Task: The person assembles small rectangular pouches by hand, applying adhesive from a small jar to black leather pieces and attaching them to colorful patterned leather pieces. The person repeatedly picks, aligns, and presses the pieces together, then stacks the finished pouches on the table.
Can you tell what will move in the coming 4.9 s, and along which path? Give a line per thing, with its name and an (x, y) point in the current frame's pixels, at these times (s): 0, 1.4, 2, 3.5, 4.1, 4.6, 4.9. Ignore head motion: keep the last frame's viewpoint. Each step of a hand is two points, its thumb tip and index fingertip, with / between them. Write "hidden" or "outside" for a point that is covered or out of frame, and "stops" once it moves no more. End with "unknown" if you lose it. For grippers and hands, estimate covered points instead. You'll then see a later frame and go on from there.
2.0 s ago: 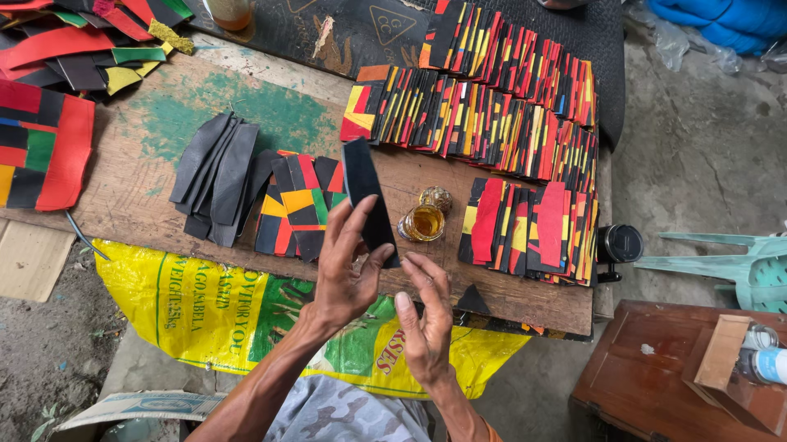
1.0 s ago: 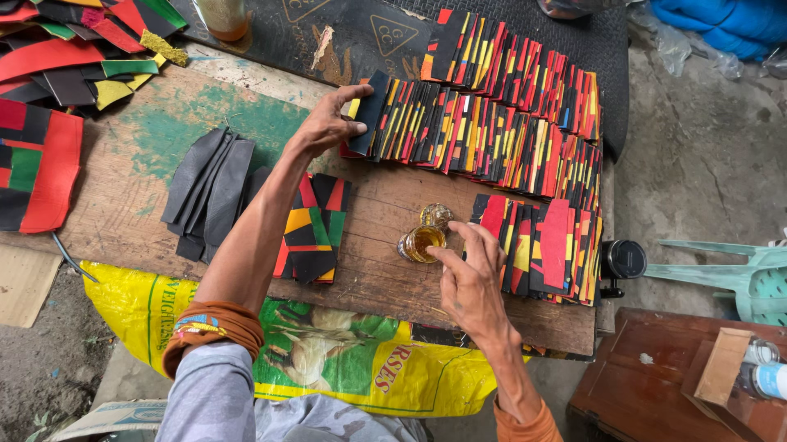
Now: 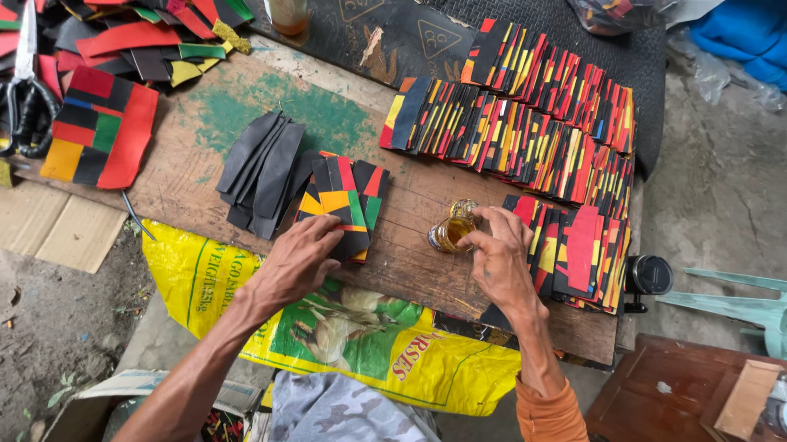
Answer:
black, yellow and red patchwork leather piece: (336, 206) (334, 202) (339, 193) (427, 299) (426, 290) (413, 271) (425, 257)
left hand: (335, 267)/(342, 232) (351, 235)/(365, 215) (324, 191)/(315, 176) (436, 295)/(442, 250) (435, 285)/(439, 238) (423, 261)/(417, 239) (437, 296)/(429, 230)
right hand: (481, 254)/(464, 247) (476, 257)/(453, 240) (482, 256)/(460, 248) (462, 289)/(466, 255) (453, 304)/(454, 272) (481, 316)/(463, 301) (453, 305)/(459, 271)

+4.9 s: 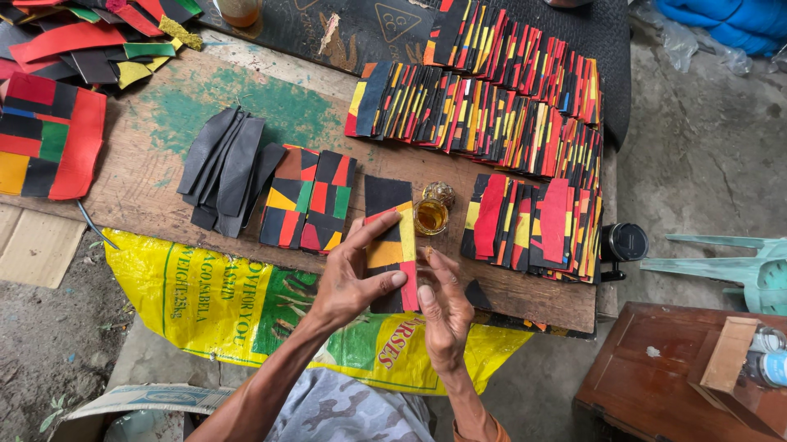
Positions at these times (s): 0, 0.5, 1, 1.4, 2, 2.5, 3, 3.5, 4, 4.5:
black, yellow and red patchwork leather piece: (391, 244) (386, 238) (376, 232) (360, 219) (361, 102) stops
black leather strip: (240, 166) (240, 166) (240, 166) (240, 166) (240, 166) (240, 166) (240, 166) (227, 160) (370, 301) (399, 318)
left hand: (406, 282)/(395, 217) (408, 270)/(391, 205) (399, 256)/(376, 198) (375, 234)/(349, 187) (366, 105)/(366, 73) (360, 101)/(352, 64) (242, 195)/(220, 175) (229, 177)/(234, 167) (371, 267)/(355, 214) (402, 303)/(413, 249)
right hand: (425, 291)/(429, 256) (422, 299)/(418, 268) (417, 295)/(415, 275) (414, 288)/(412, 263) (455, 245)/(436, 231) (458, 243)/(440, 233) (443, 296)/(427, 277) (438, 306)/(426, 288) (428, 285)/(443, 250) (431, 274)/(439, 242)

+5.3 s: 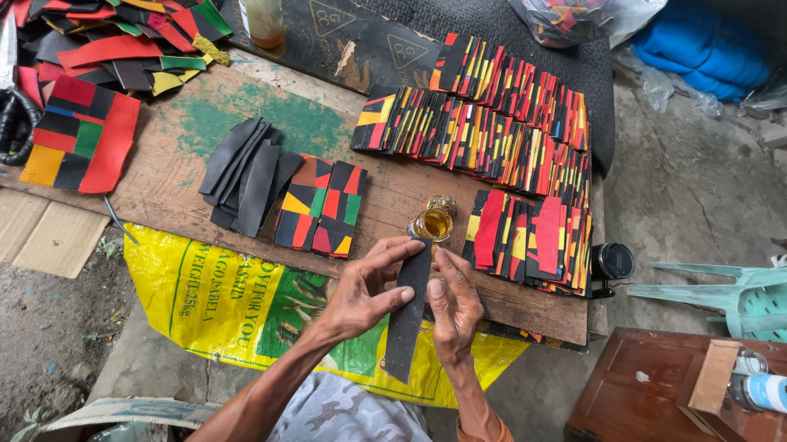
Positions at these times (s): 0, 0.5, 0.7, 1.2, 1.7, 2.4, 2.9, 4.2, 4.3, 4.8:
black leather strip: (408, 309) (403, 293) (401, 285) (406, 264) (397, 245) (395, 244) (398, 245) (377, 116) stops
left hand: (414, 296)/(422, 246) (405, 281)/(408, 232) (409, 271)/(413, 240) (412, 286)/(406, 223) (405, 276)/(396, 218) (408, 281)/(397, 217) (412, 285)/(404, 219) (376, 130)/(382, 104) (376, 126)/(382, 100) (366, 121)/(367, 84)
right hand: (435, 284)/(436, 254) (431, 303)/(425, 279) (444, 303)/(435, 278) (433, 304)/(428, 274) (428, 308)/(421, 281) (419, 307)/(420, 277) (426, 301)/(423, 261) (458, 251)/(441, 239) stops

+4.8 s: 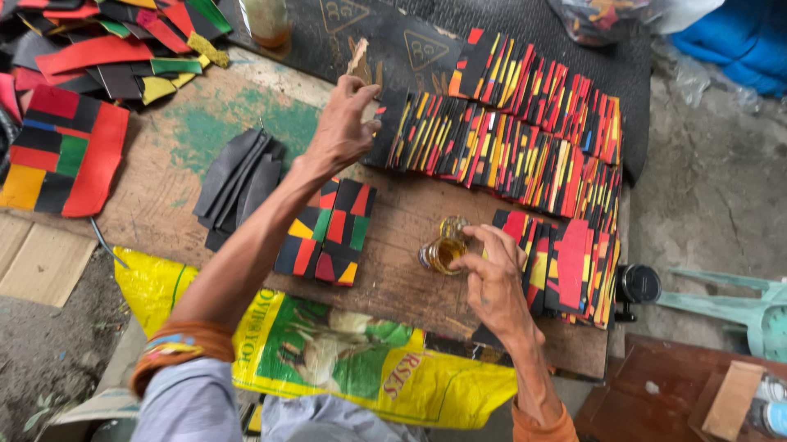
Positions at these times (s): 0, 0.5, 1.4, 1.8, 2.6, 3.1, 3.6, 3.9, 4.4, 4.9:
red, orange, black and yellow patchwork leather piece: (344, 232) (344, 232) (344, 232) (345, 228) (425, 348) (434, 356) (431, 349) (421, 334) (409, 307) (419, 293)
left hand: (378, 125)/(380, 83) (332, 281)/(339, 246) (319, 269)/(325, 258) (327, 265)/(334, 249) (422, 322)/(428, 276) (443, 343)/(444, 277) (440, 336)/(440, 271) (432, 318)/(425, 253) (415, 294)/(408, 249) (431, 322)/(424, 251)
right hand: (477, 275)/(455, 266) (471, 281)/(449, 257) (475, 279)/(457, 265) (449, 339)/(441, 317) (462, 319)/(475, 285) (463, 313)/(469, 286) (457, 318)/(466, 280) (447, 345)/(446, 315) (475, 366)/(458, 348) (442, 336)/(444, 299)

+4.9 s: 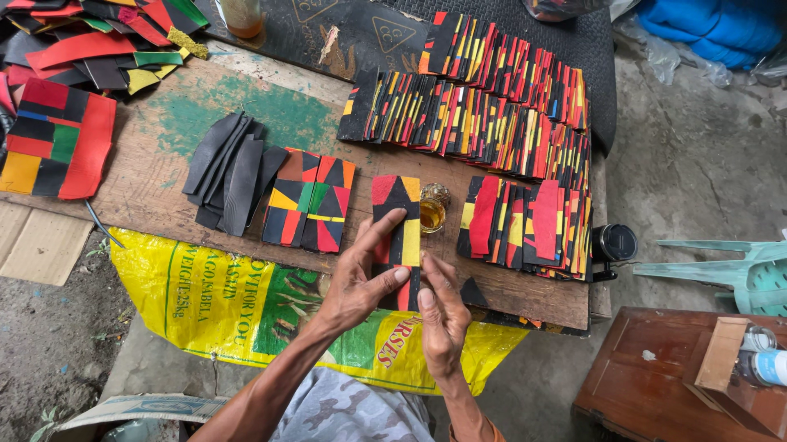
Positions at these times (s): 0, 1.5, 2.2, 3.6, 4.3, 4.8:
red, orange, black and yellow patchwork leather piece: (396, 243) (334, 208) (372, 68) (442, 30) stops
tapered black leather strip: (242, 187) (242, 187) (242, 187) (242, 187) (242, 187) (233, 164)
left hand: (413, 276)/(402, 212) (351, 232)/(341, 186) (370, 88)/(373, 48) (367, 45)/(373, 15) (234, 218)/(230, 203) (223, 173)/(215, 156)
right hand: (426, 294)/(426, 260) (457, 257)/(436, 230) (468, 244)/(446, 229) (446, 252)/(442, 237) (480, 266)/(487, 246) (450, 263)/(460, 237)

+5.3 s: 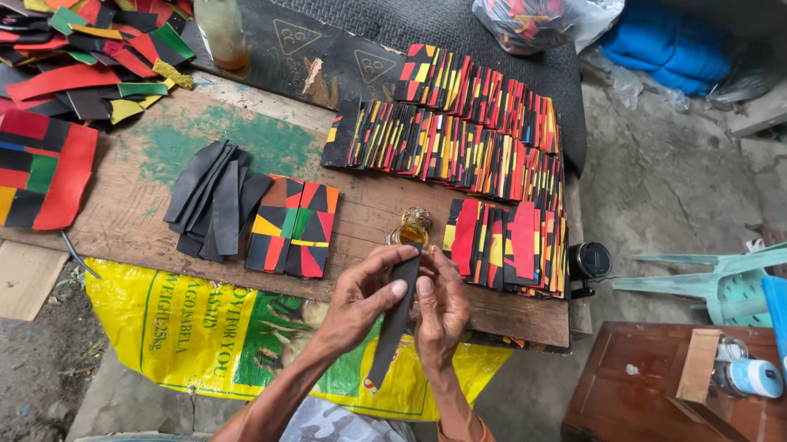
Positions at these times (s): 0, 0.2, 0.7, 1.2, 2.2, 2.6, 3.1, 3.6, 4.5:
tapered black leather strip: (395, 316) (396, 318) (397, 317) (395, 308) (396, 273) (390, 263) (389, 243) (391, 239) (373, 222)
left hand: (402, 288)/(408, 258) (406, 302)/(409, 257) (406, 300)/(413, 255) (402, 292)/(407, 246) (399, 286)/(397, 233) (393, 276)/(387, 230) (396, 278)/(391, 219) (405, 278)/(392, 212) (388, 256)/(369, 195)
right hand: (423, 283)/(433, 252) (428, 281)/(435, 251) (428, 282)/(431, 255) (423, 293)/(425, 259) (414, 301)/(414, 263) (414, 303)/(408, 269) (414, 301)/(407, 273) (419, 301)/(416, 274) (404, 300)/(398, 272)

